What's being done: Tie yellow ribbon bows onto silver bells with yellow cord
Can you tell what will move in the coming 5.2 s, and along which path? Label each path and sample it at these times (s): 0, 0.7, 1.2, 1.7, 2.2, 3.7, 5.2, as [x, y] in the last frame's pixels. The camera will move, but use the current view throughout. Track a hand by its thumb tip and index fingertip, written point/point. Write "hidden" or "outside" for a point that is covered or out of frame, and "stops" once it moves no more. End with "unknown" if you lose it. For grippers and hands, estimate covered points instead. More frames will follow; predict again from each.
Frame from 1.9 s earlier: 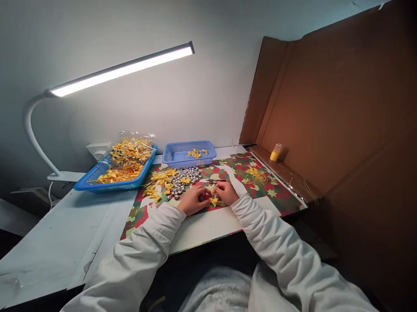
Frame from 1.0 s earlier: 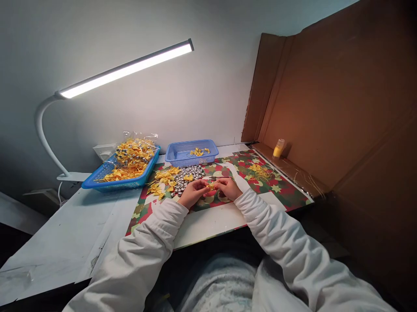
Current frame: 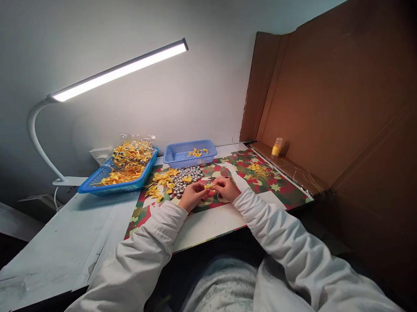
left hand: [213, 190]/[207, 190] [214, 188]/[208, 191] [212, 187]/[205, 192] [212, 190]/[205, 194] [213, 190]/[205, 194] [206, 183]/[201, 188] [205, 182]/[200, 186]

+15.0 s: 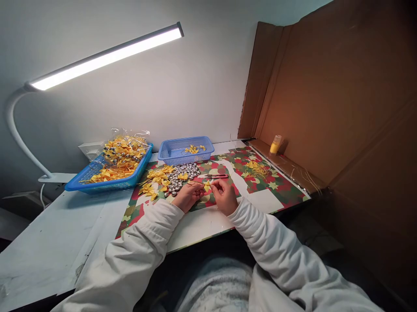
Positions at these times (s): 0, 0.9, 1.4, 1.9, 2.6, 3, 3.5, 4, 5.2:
yellow ribbon bow with bell and cord: [207, 186] [207, 185] [206, 186] [208, 186] [206, 183] [204, 183] [206, 189] [206, 189] [208, 195]
left hand: [205, 185]/[201, 186] [205, 185]/[200, 186] [205, 185]/[200, 187] [205, 185]/[201, 187] [204, 183]/[199, 187] [205, 185]/[199, 189] [208, 189]/[205, 192] [207, 189]/[204, 193] [211, 195]/[202, 196]
right hand: [212, 186]/[210, 189] [213, 185]/[211, 189] [213, 186]/[211, 189] [214, 186]/[211, 190] [209, 188]/[208, 191] [213, 183]/[211, 185] [209, 186]/[207, 188] [210, 184]/[208, 187] [221, 174]/[221, 171]

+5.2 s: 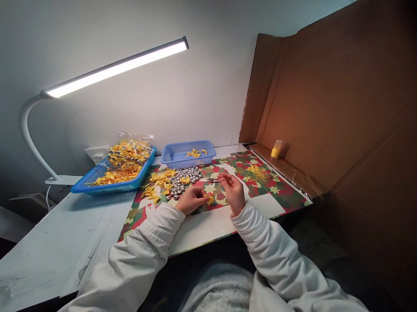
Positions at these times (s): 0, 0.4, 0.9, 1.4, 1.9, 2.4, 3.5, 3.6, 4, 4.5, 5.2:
yellow ribbon bow with bell and cord: [210, 198] [209, 195] [208, 195] [208, 194] [207, 194] [209, 191] stops
left hand: [213, 199]/[204, 200] [209, 194]/[201, 196] [210, 195]/[201, 197] [211, 196]/[203, 198] [207, 191]/[200, 194] [210, 192]/[206, 190] stops
right hand: [222, 177]/[223, 175] [214, 190]/[210, 189] [212, 194]/[209, 192] [209, 192]/[208, 195] [212, 187]/[210, 193] [216, 187]/[215, 190] [215, 190]/[215, 195] stops

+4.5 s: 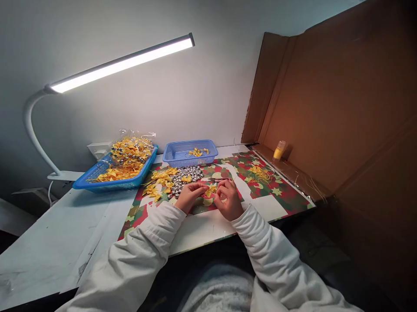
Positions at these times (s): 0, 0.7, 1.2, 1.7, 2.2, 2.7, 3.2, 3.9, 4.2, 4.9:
right hand: [217, 195]/[218, 199] [217, 192]/[218, 197] [215, 192]/[213, 197] [213, 193]/[212, 197] [211, 193]/[212, 196] [211, 193]/[212, 195] [211, 193]/[213, 196] [213, 193]/[214, 197] [213, 193]/[213, 197] [209, 192]/[209, 195]

